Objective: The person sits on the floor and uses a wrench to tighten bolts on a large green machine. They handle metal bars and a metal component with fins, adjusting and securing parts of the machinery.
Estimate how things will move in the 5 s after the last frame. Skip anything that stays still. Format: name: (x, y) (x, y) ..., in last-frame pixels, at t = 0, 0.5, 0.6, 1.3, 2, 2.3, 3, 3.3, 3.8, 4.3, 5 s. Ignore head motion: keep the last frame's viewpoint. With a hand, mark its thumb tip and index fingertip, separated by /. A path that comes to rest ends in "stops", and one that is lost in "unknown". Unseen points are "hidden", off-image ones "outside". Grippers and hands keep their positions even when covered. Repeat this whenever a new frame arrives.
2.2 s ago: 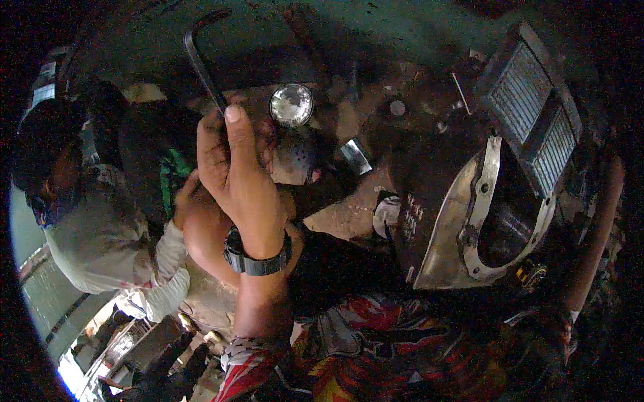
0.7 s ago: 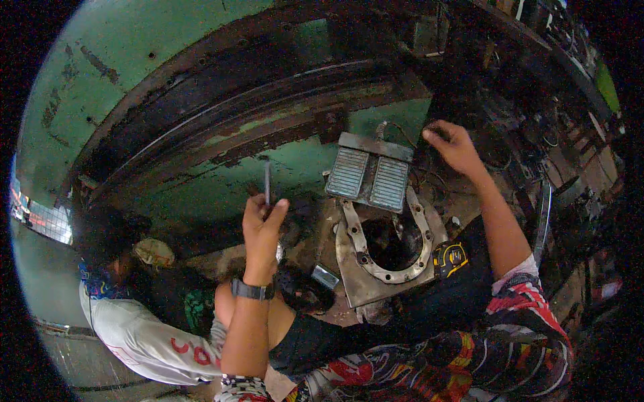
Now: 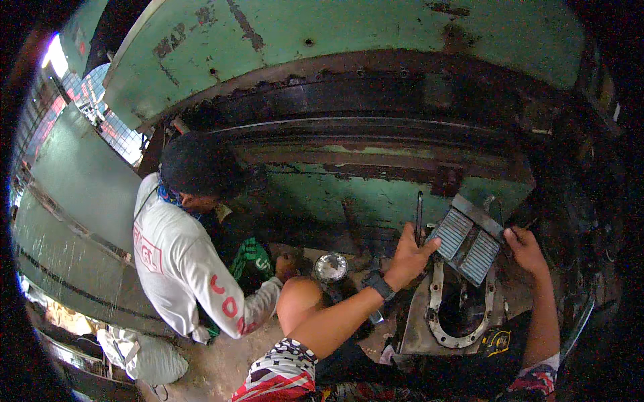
black L-shaped hex wrench: (419, 218) (426, 219) (422, 225) (450, 235) (477, 226) (472, 222) (436, 234) (426, 238) (431, 241) (434, 234) (434, 232)
left hand: (442, 238)/(423, 226) (442, 239)/(427, 230) (443, 240)/(429, 235) (466, 265)/(442, 240) (485, 252)/(463, 228) (479, 247)/(455, 228) (453, 251)/(441, 250) (445, 252)/(432, 254) (449, 256)/(435, 254) (450, 249)/(438, 244) (451, 248)/(437, 246)
right hand: (508, 232)/(511, 232) (508, 236)/(510, 237) (506, 240)/(509, 232) (517, 287)/(541, 244) (523, 294)/(535, 270) (518, 294)/(529, 270) (488, 301)/(491, 281) (482, 306)/(489, 277) (483, 308)/(491, 280) (485, 299)/(492, 273) (487, 298)/(492, 274)

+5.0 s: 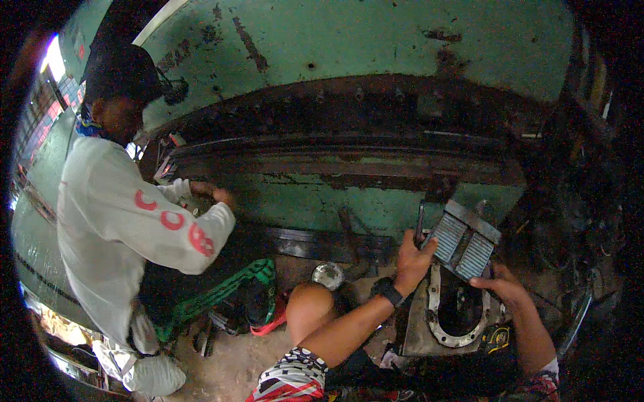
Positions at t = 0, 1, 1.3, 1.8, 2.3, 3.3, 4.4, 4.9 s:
black L-shaped hex wrench: (420, 224) (396, 168) (399, 147) (390, 132) (385, 145) (409, 126) (390, 131) (371, 140)
left hand: (436, 238)/(423, 237) (390, 198)/(379, 188) (372, 196)/(370, 193) (383, 200)/(379, 194) (379, 197)/(370, 188) (450, 182)/(441, 172) (374, 177)/(375, 171) (380, 175)/(368, 161)
right hand: (472, 285)/(478, 263) (412, 120)/(404, 133) (405, 104)/(398, 118) (399, 107)/(390, 119) (402, 102)/(392, 115) (411, 130)/(426, 153) (392, 114)/(394, 125) (365, 110)/(366, 121)

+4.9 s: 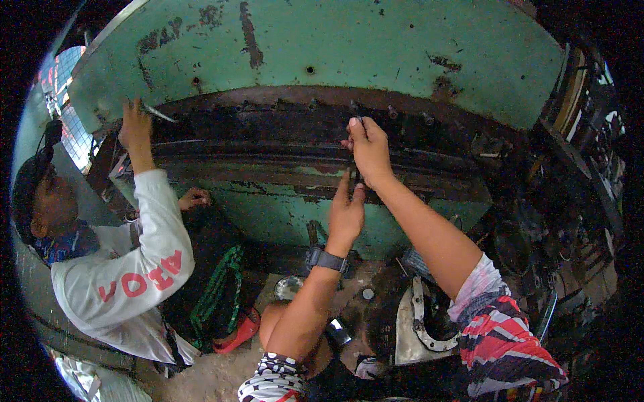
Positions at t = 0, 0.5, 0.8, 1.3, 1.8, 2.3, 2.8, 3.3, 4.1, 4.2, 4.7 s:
black L-shaped hex wrench: (354, 151) hidden hidden hidden (311, 118) (333, 106) (347, 111) (309, 127) (295, 129) (290, 129) (295, 117)
left hand: (361, 187)/(347, 172) (305, 181)/(292, 166) (261, 179)/(248, 161) (275, 169)/(257, 151) (301, 156)/(279, 136) (333, 144)/(303, 141) (346, 155)/(345, 153) (308, 158)/(307, 151) (278, 159)/(268, 147) (272, 159)/(264, 146) (295, 163)/(287, 150)
right hand: (352, 121)/(351, 132) (324, 110)/(316, 118) (286, 105)/(286, 106) (302, 103)/(299, 111) (298, 105)/(296, 121) (300, 120)/(305, 138) (335, 111)/(346, 110) (305, 105)/(302, 121) (320, 98)/(303, 106) (310, 95)/(296, 104) (293, 97)/(288, 112)

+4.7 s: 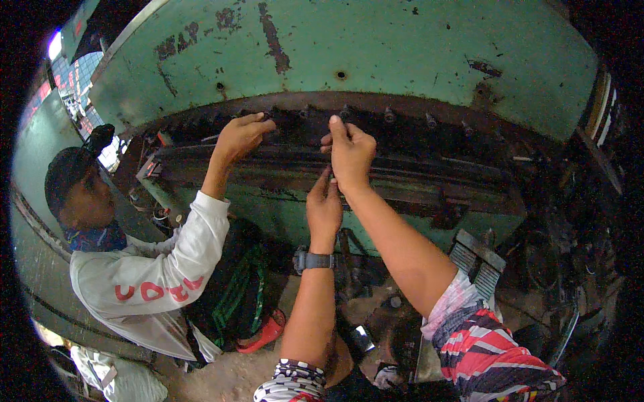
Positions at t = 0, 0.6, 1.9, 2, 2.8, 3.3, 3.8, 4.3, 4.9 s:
black L-shaped hex wrench: (335, 141) (331, 150) (346, 96) (353, 103) (314, 142) (303, 143) (295, 146) (291, 155) (285, 151)
left hand: (334, 182)/(327, 168) (324, 178)/(323, 170) (334, 184)/(352, 180) (336, 184)/(352, 178) (306, 182)/(306, 170) (294, 181)/(293, 170) (282, 186)/(281, 177) (278, 185)/(274, 177) (271, 184)/(270, 178)
right hand: (333, 121)/(328, 135) (340, 146)/(328, 168) (362, 103)/(373, 96) (368, 120)/(375, 113) (317, 149)/(319, 146) (302, 149)/(300, 145) (295, 146)/(292, 145) (293, 144)/(287, 150) (290, 137)/(287, 142)

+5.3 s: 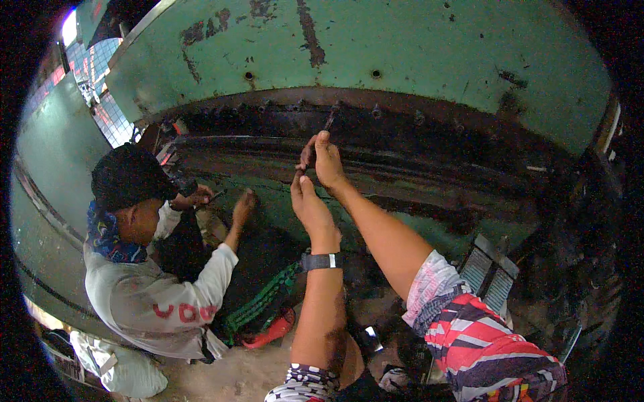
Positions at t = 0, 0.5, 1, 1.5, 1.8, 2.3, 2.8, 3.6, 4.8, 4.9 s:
black L-shaped hex wrench: (320, 139) (339, 128) (295, 104) (347, 202) (363, 206) (378, 200) (385, 218) (364, 220) outside outside
short dark steel die segment: hidden hidden (438, 129) (460, 156) (450, 144) (496, 152) (542, 182) (568, 250) hidden hidden
left hand: (303, 178)/(302, 170) (334, 157)/(329, 156) (305, 158)/(333, 141) (320, 176)/(341, 180) (341, 177)/(359, 185) (355, 163)/(372, 172) (373, 178)/(385, 184) (377, 201)/(370, 207) outside outside
right hand: (322, 132)/(306, 156) (333, 134)/(329, 157) (320, 120)/(330, 112) (444, 158)/(452, 154) (442, 136)/(451, 132) (493, 139)/(495, 138) (553, 168)/(551, 165) (570, 257)/(573, 237) (386, 371)/(386, 364) (384, 380)/(384, 373)

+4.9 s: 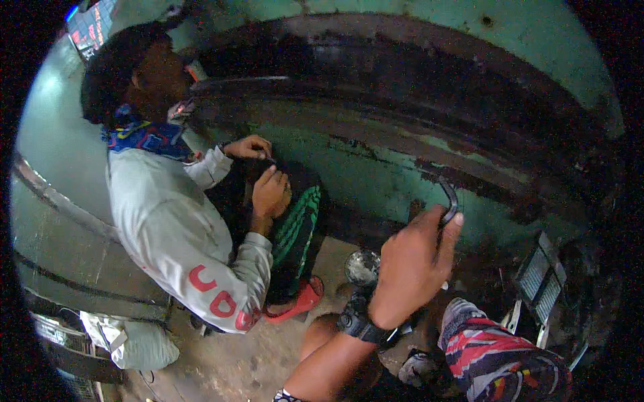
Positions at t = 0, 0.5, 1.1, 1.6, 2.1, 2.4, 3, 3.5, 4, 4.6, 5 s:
black L-shaped hex wrench: (450, 209) (355, 142) (394, 116) (384, 114) (387, 104) (382, 98) (381, 97) (374, 102) (384, 99) (377, 101) (322, 106)
dark steel die segment: hidden (450, 86) (414, 62) (398, 60) (400, 58) (428, 66) (429, 67) (442, 78) (498, 97) (528, 99) (522, 107)
left hand: (457, 219)/(440, 220) (365, 133)/(366, 147) (402, 110)/(397, 112) (393, 108)/(391, 114) (395, 97)/(395, 105) (389, 92)/(391, 101) (390, 93)/(390, 103) (382, 96)/(383, 105) (392, 93)/(393, 103) (384, 96)/(381, 105) (329, 105)/(329, 113)
right hand: (386, 265)/(384, 258) (373, 186)/(378, 180) (417, 58)/(407, 78) (392, 54)/(395, 73) (378, 58)/(388, 64) (412, 69)/(427, 72) (413, 69)/(434, 72) (433, 76)/(441, 77) (487, 89)/(496, 93) (516, 93)/(517, 88) (515, 97)/(518, 98)

